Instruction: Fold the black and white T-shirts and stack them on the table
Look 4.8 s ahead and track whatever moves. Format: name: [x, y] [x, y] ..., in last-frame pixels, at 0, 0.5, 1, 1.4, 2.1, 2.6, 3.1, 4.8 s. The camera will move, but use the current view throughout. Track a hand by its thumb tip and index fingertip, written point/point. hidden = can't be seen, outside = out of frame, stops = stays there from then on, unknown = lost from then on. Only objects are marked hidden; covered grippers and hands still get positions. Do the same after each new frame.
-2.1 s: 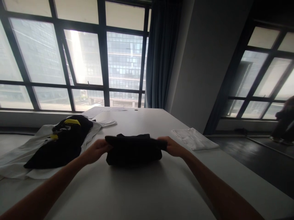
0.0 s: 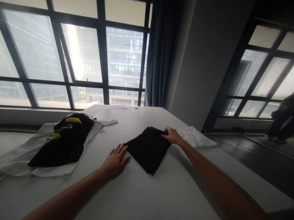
plain black T-shirt: [149, 149] [180, 130] [192, 134] stops
black T-shirt with yellow and white print: [64, 140] [64, 140] [64, 140] [64, 140] [65, 139] [103, 148] [112, 148] [135, 165]
left hand: [131, 157]/[128, 147] [131, 159]/[129, 149] [131, 159]/[129, 149] [119, 145]/[118, 147] [86, 134]/[82, 135] [136, 165]/[135, 165] [118, 155]/[119, 144] [94, 131]/[91, 128]
right hand: [163, 136]/[164, 134] [190, 116]/[192, 114] [183, 135]/[189, 134] [179, 137]/[186, 133] [155, 143]/[156, 141] [147, 150]/[143, 139] [145, 147]/[142, 139] [161, 131]/[159, 134]

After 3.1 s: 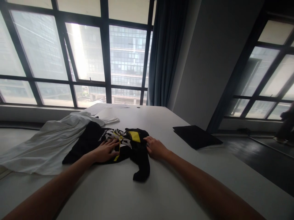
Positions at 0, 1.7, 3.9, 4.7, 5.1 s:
black T-shirt with yellow and white print: [113, 147] [136, 165] [136, 149] [139, 144] [142, 145]
left hand: [119, 154]/[120, 143] [95, 129]/[92, 127] unknown
right hand: [146, 147]/[143, 139] [163, 131]/[161, 133] [150, 134]/[154, 126] [166, 147]/[165, 141] [177, 148]/[174, 143]

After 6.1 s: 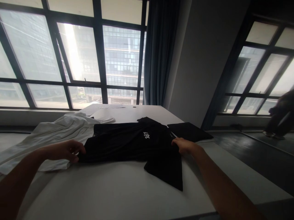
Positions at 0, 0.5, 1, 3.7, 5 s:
black T-shirt with yellow and white print: [134, 144] [134, 143] [131, 146] [129, 144] [128, 145]
left hand: [82, 153]/[82, 151] [102, 151]/[103, 149] [81, 157]/[91, 152] unknown
right hand: [183, 153]/[172, 146] [163, 155]/[164, 153] [177, 154]/[172, 149] [166, 133]/[167, 133] [160, 148]/[162, 138]

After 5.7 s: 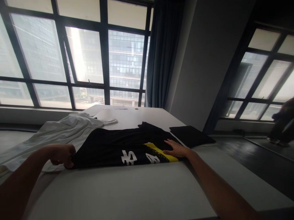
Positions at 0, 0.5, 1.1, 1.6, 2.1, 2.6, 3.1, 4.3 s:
black T-shirt with yellow and white print: [131, 148] [129, 154] [126, 156] [125, 160] [129, 156] [129, 157] [128, 157] [128, 152]
left hand: [67, 167]/[70, 162] [94, 146]/[90, 142] [95, 139]/[89, 137] [98, 134]/[98, 133] [88, 136]/[88, 136] [86, 140]/[87, 140] [89, 149]/[88, 148] [89, 134]/[87, 132]
right hand: [162, 153]/[165, 141] [164, 146]/[166, 139] [156, 133]/[159, 133] [150, 129]/[151, 125] [166, 140]/[164, 137] [169, 133]/[168, 128] [168, 151]/[164, 143] [162, 138]/[161, 134]

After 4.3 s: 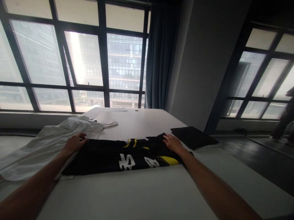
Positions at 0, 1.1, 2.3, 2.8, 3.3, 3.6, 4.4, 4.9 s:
left hand: [88, 138]/[86, 136] [84, 158]/[78, 158] unknown
right hand: [163, 140]/[162, 136] [176, 152]/[177, 149] [180, 150]/[178, 147] [171, 150]/[166, 147] [177, 145]/[170, 141] [168, 147]/[165, 145] [157, 150]/[161, 144] [149, 142]/[155, 138]

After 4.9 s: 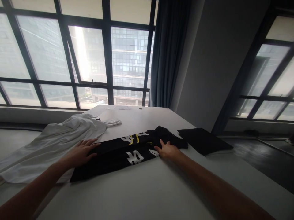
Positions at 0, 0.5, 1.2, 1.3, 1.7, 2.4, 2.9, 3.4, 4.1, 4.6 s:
black T-shirt with yellow and white print: [132, 153] [127, 145] [141, 162] [144, 164] [145, 165] [149, 174] [149, 158] [149, 161] [151, 172] [150, 170]
left hand: [96, 154]/[101, 145] [100, 157]/[105, 151] [121, 189]/[124, 188] [126, 193]/[133, 194] [116, 181]/[130, 180] [134, 182]/[133, 182] [137, 166]/[135, 154] [129, 188]/[131, 182] [137, 192]/[136, 181] [135, 175]/[130, 166]

